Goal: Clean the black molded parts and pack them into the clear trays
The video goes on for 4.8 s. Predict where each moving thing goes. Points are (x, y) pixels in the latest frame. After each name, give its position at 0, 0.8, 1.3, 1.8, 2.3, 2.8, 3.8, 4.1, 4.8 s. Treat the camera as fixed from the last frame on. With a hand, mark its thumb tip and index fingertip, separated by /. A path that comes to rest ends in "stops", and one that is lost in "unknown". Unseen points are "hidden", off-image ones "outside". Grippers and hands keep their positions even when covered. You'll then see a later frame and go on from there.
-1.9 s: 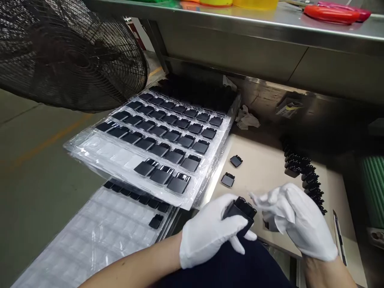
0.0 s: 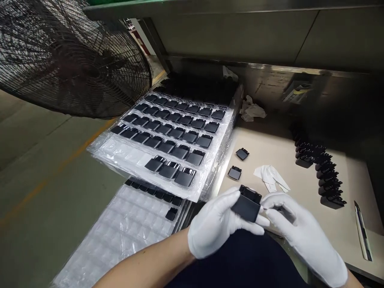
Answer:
black molded part: (247, 204) (255, 215) (254, 224) (243, 227) (227, 223) (224, 220) (243, 224) (249, 229) (250, 229)
left hand: (242, 189)/(256, 201) (248, 210)/(267, 201) (234, 200)/(277, 216) (226, 200)/(267, 219) (216, 195)/(252, 220) (213, 197)/(245, 217) (233, 210)/(262, 235) (238, 214)/(262, 254) (256, 232)/(260, 244)
right hand: (265, 208)/(264, 215) (265, 230)/(269, 248) (307, 278)/(285, 250) (289, 236)/(286, 241) (265, 223)/(264, 227) (257, 219)/(256, 225) (246, 235)/(244, 213) (254, 208)/(255, 219) (259, 205)/(252, 208)

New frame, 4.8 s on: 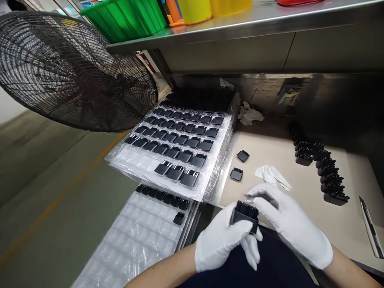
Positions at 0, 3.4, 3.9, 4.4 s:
black molded part: (245, 217) (151, 163) stops
black molded part: (236, 174) (250, 258) (241, 244) (253, 254)
left hand: (250, 219)/(257, 233) (265, 239)/(261, 233) (255, 238)/(251, 233) (253, 251)/(255, 242)

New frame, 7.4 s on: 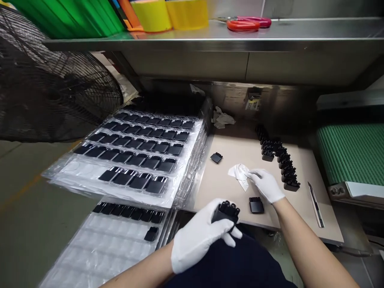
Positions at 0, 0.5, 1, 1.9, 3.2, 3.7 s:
black molded part: (227, 214) (201, 195) (205, 189) (208, 191) (211, 189) (212, 189)
white wiping cloth: (241, 174) (235, 173) (241, 194) (227, 188) (250, 172) (250, 172)
left hand: (236, 220)/(234, 216) (207, 199)/(211, 193) (210, 191)/(212, 191) (216, 194)/(219, 193) (205, 175)/(220, 184) (213, 181)/(223, 185)
right hand: (250, 173)/(249, 175) (234, 163)/(241, 174) (224, 172)/(230, 182) (220, 181)/(217, 182) (221, 193)/(222, 196) (212, 189)/(222, 202)

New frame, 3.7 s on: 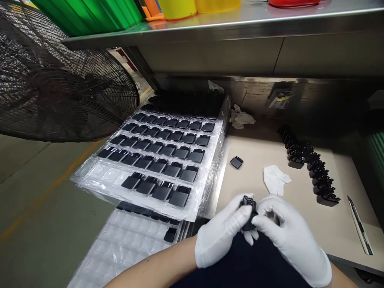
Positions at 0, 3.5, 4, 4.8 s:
black molded part: (248, 212) hidden hidden (119, 177)
black molded part: (236, 162) (238, 164) (249, 194) (271, 254)
left hand: (253, 207)/(259, 205) (246, 167)/(237, 168) unknown

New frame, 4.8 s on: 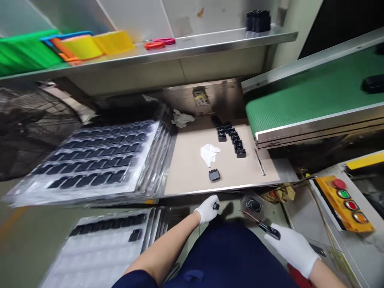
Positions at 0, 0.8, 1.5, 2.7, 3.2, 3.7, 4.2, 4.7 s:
black molded part: (216, 206) (203, 206) (203, 209) (199, 186) (180, 168) (168, 167) (154, 159) (149, 153)
white wiping cloth: (209, 154) (209, 154) (209, 154) (209, 154) (209, 154) (209, 154) (207, 154) (188, 146)
black air blow gun: (269, 230) (254, 230) (255, 224) hidden hidden hidden hidden hidden
left hand: (221, 201)/(218, 204) (210, 205)/(210, 204) (206, 215)/(209, 201) (197, 189)/(206, 171) (179, 169)/(188, 154) (162, 161)/(171, 155) (155, 155)/(162, 158) (149, 148)/(158, 152)
right hand: (268, 236)/(270, 242) (251, 236)/(253, 238) (254, 234)/(256, 236) (267, 193)/(269, 198) (215, 195)/(214, 197) (175, 174)/(185, 179) (204, 143)/(209, 147) (184, 139)/(190, 145)

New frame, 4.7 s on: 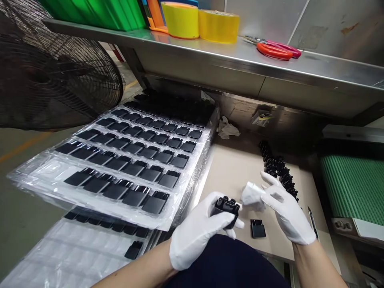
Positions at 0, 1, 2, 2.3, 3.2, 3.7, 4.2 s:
black molded part: (226, 212) (234, 222) (233, 225) (236, 226) stops
white wiping cloth: (253, 194) (249, 225) (245, 222) (258, 222) (250, 240) (249, 237) (261, 217)
left hand: (235, 212)/(233, 209) (241, 222)/(243, 220) (244, 230)/(245, 224) (248, 231)/(247, 227) (252, 235)/(251, 232) (250, 234)/(252, 229) (248, 229)/(247, 214)
right hand: (263, 195)/(266, 204) (252, 221)/(244, 216) (246, 218)/(238, 218) (259, 210)/(254, 210) (250, 219)/(245, 226) (249, 217)/(245, 224) (262, 209)/(260, 211)

